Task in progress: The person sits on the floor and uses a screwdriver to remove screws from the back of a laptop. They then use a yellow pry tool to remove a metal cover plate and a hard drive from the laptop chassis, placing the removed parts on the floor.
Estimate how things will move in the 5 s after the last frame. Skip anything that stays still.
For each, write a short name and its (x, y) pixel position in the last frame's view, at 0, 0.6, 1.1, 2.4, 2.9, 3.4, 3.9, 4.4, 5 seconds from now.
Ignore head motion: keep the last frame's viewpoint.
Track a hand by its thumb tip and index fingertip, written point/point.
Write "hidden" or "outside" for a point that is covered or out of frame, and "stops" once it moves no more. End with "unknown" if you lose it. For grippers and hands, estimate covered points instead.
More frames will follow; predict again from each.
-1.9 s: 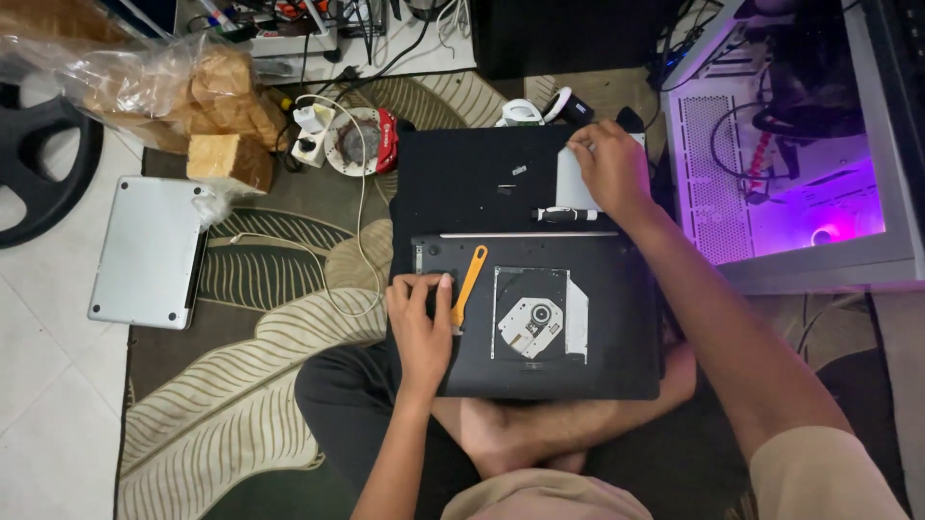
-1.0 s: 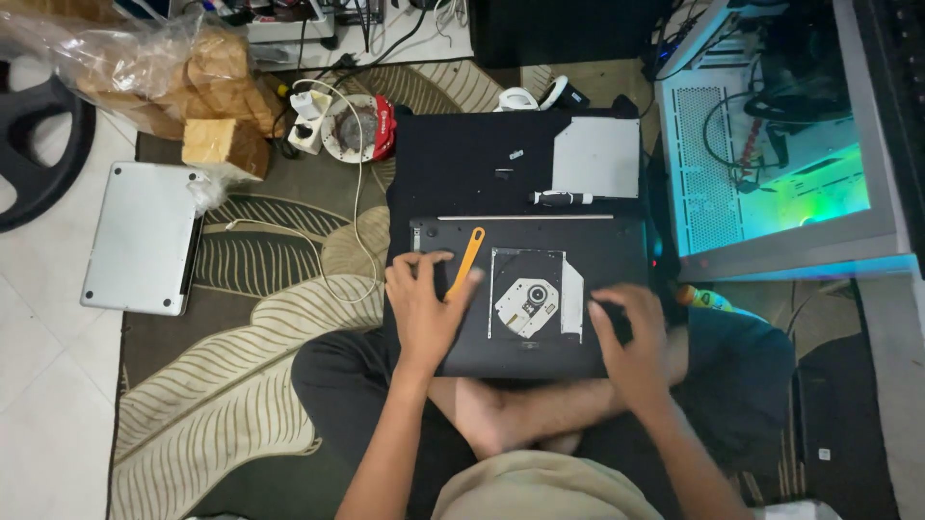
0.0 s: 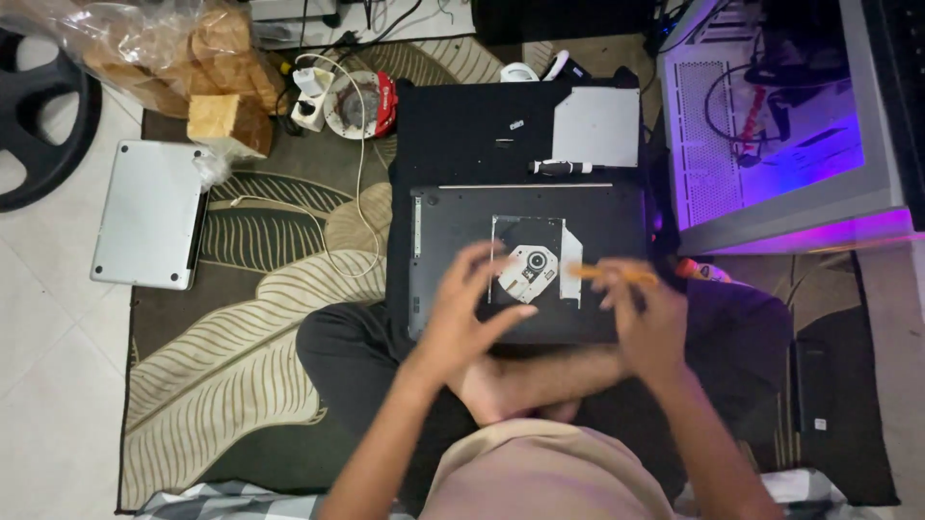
small brush with orange-yellow handle: (610, 273) (557, 216) (524, 258) (625, 282) (556, 310) (551, 232) (517, 236) (590, 233) (594, 246)
left hand: (530, 312)/(517, 262) (519, 319)/(497, 207) (528, 320)/(500, 204) (539, 309)/(508, 212) stops
right hand: (610, 275)/(601, 270) (558, 210)/(552, 216) (523, 265)/(523, 269) (627, 277)/(618, 288) (558, 312)/(548, 315) (551, 242)/(546, 243) (516, 238)/(516, 240) (592, 235)/(584, 241) (600, 241)/(586, 247)

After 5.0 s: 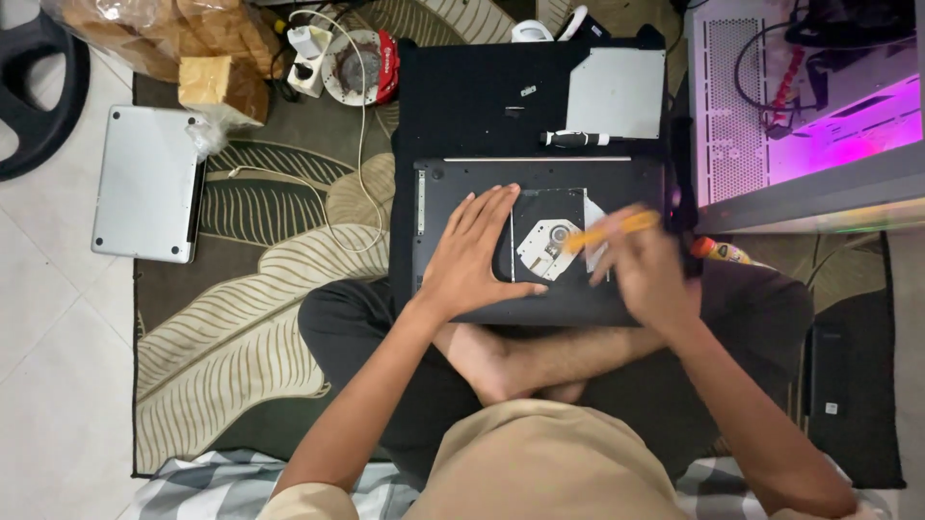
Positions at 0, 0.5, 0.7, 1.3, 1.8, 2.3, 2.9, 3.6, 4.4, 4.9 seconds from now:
small brush with orange-yellow handle: (608, 230) (647, 213) (617, 224) (600, 213) (533, 243) (586, 240) (581, 271) (534, 206) (636, 216) (550, 141)
left hand: (544, 293)/(518, 189) (546, 293)/(518, 190) (545, 293)/(517, 189) (544, 290)/(517, 190) (544, 294)/(518, 190) (547, 291)/(528, 199) (544, 290)/(528, 197) (545, 293)/(512, 186) (542, 291)/(514, 186) (540, 294)/(499, 178)
right hand: (615, 225)/(599, 230) (666, 207)/(644, 208) (629, 222)/(606, 241) (604, 203)/(595, 218) (535, 237)/(534, 253) (582, 237)/(581, 245) (581, 266)/(585, 276) (526, 205)/(528, 211) (634, 215)/(634, 222) (558, 128)/(549, 127)

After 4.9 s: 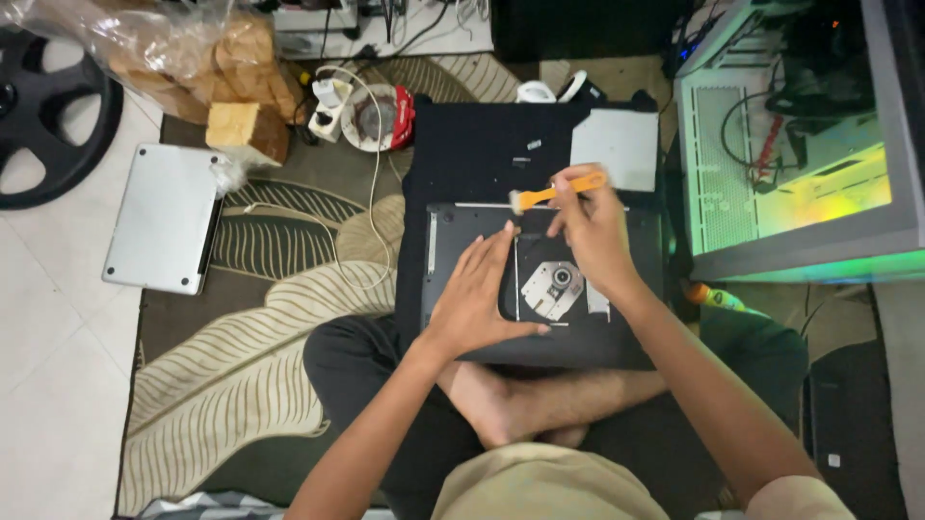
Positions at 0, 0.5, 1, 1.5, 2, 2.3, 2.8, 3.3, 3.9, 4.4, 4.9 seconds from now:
small brush with orange-yellow handle: (558, 191) (489, 232) (494, 224) stops
black and white screwdriver: (581, 190) (581, 190) (574, 187) (590, 174) (648, 269) (646, 274) (644, 272) (539, 147) (620, 107) (646, 120) (615, 111)
left hand: (547, 333)/(511, 223) (546, 336)/(540, 258) (549, 338)/(543, 257) (550, 323)/(538, 255) (512, 264)/(515, 251) (563, 283)/(567, 249) (569, 284)/(561, 246) (565, 284)/(562, 254) stops
right hand: (566, 180)/(557, 179) (506, 234)/(510, 227) (588, 195)/(583, 177) (592, 183)/(592, 164) (640, 275)/(626, 274) (599, 277)/(618, 268) (613, 268)/(610, 269) (548, 156)/(534, 130) (606, 112)/(621, 112) (635, 129)/(633, 122) (616, 128)/(615, 114)

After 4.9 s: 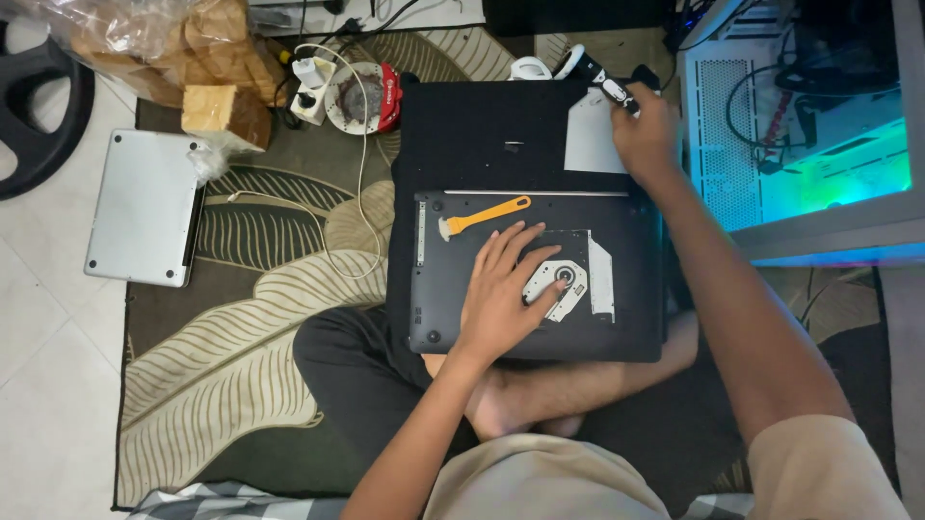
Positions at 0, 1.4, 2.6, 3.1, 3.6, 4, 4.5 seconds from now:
black and white screwdriver: (613, 90) (609, 104) (666, 163) (630, 266) (626, 266) (620, 268) (638, 258)
right hand: (614, 108)/(613, 93) (615, 115)/(605, 91) (637, 188)/(628, 184) (588, 267)/(592, 263) (591, 264)/(591, 257) (587, 263)/(590, 258) (604, 256)/(599, 254)

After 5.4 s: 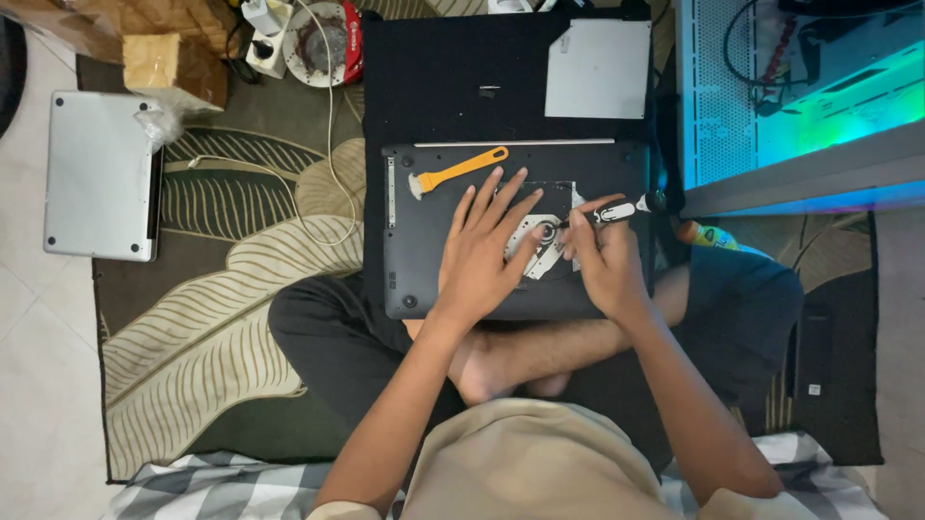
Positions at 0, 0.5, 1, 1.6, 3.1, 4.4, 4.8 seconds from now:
black and white screwdriver: (614, 212) (607, 216) (613, 213) (605, 215) (669, 206) (659, 198) (657, 195)
left hand: (543, 229)/(543, 194) (549, 237)/(541, 192) (531, 222)/(542, 189) (549, 235)/(539, 192) (534, 222)/(530, 186) (502, 219)/(517, 199) (558, 306)/(546, 216)
right hand: (580, 215)/(578, 211) (574, 218)/(573, 212) (577, 218)/(574, 214) (573, 217)/(570, 211) (628, 206)/(620, 212) (630, 197)/(620, 199) (623, 200)/(695, 169)

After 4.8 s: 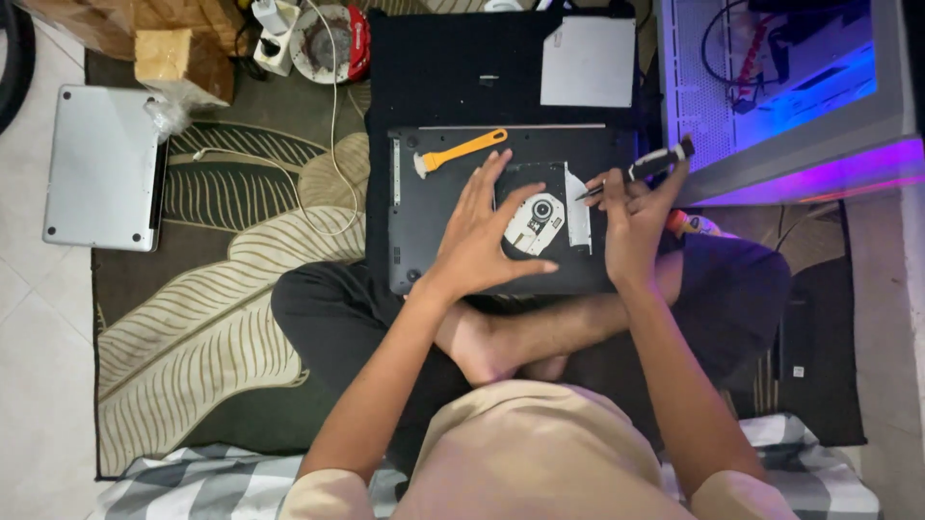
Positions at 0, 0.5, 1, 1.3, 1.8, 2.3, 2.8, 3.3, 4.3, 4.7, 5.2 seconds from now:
open laptop optical drive: (541, 211) (541, 205) (543, 197) (545, 200) (517, 199) (454, 218) (470, 198) (527, 184) (563, 171) (548, 170) (565, 165)
black and white screwdriver: (646, 166) (638, 178) (617, 174) (634, 172) (614, 154) (541, 183) (537, 219) hidden hidden hidden hidden
left hand: (557, 271)/(544, 185) (550, 265)/(537, 185) (536, 222)/(538, 178) (535, 232)/(538, 168) (511, 213)/(492, 145) (438, 232)/(401, 197) (459, 220)/(425, 189) (522, 212)/(475, 176) (528, 195)/(495, 173) (537, 197)/(491, 159) (579, 180)/(547, 93)
right hand: (615, 171)/(680, 142) (603, 183)/(692, 152) (583, 188)/(658, 144) (600, 186)/(683, 147) (601, 164)/(612, 149) (545, 200)/(559, 176) (545, 204)/(557, 192) (577, 198)/(582, 154) (571, 191)/(615, 165) (572, 198)/(603, 160) (600, 210)/(621, 162)

